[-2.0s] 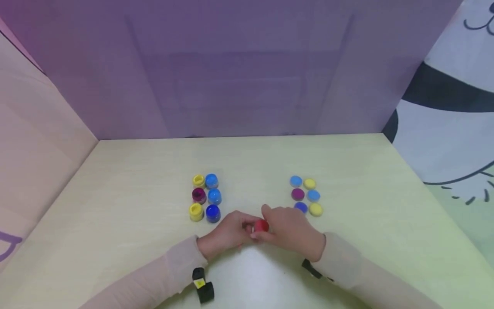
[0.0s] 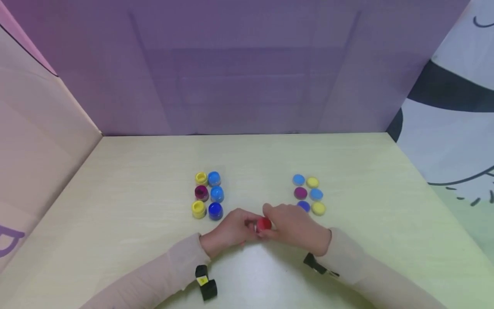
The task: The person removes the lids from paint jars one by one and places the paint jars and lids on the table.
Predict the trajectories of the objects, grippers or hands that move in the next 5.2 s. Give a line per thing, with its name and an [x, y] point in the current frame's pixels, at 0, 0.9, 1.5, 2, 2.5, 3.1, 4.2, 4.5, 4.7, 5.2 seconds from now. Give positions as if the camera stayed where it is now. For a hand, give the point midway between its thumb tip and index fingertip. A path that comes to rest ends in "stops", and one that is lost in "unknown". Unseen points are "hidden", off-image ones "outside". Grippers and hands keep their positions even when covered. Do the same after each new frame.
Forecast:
red paint jar: [260, 227] [260, 227] [260, 228] [260, 228] [261, 227] [261, 228] [258, 231] [249, 230] [245, 231] [243, 233]
red jar lid: [264, 224] [264, 224] [265, 224] [264, 225] [265, 225] [264, 224] [280, 224] [283, 228] stops
left hand: [270, 231] [267, 231] [269, 233] [270, 233] [268, 230] [270, 233] [265, 235] [255, 235] [251, 235] [249, 236]
right hand: [266, 229] [262, 231] [265, 229] [263, 230] [265, 231] [266, 229] [281, 227] [285, 232] [284, 235] [282, 237]

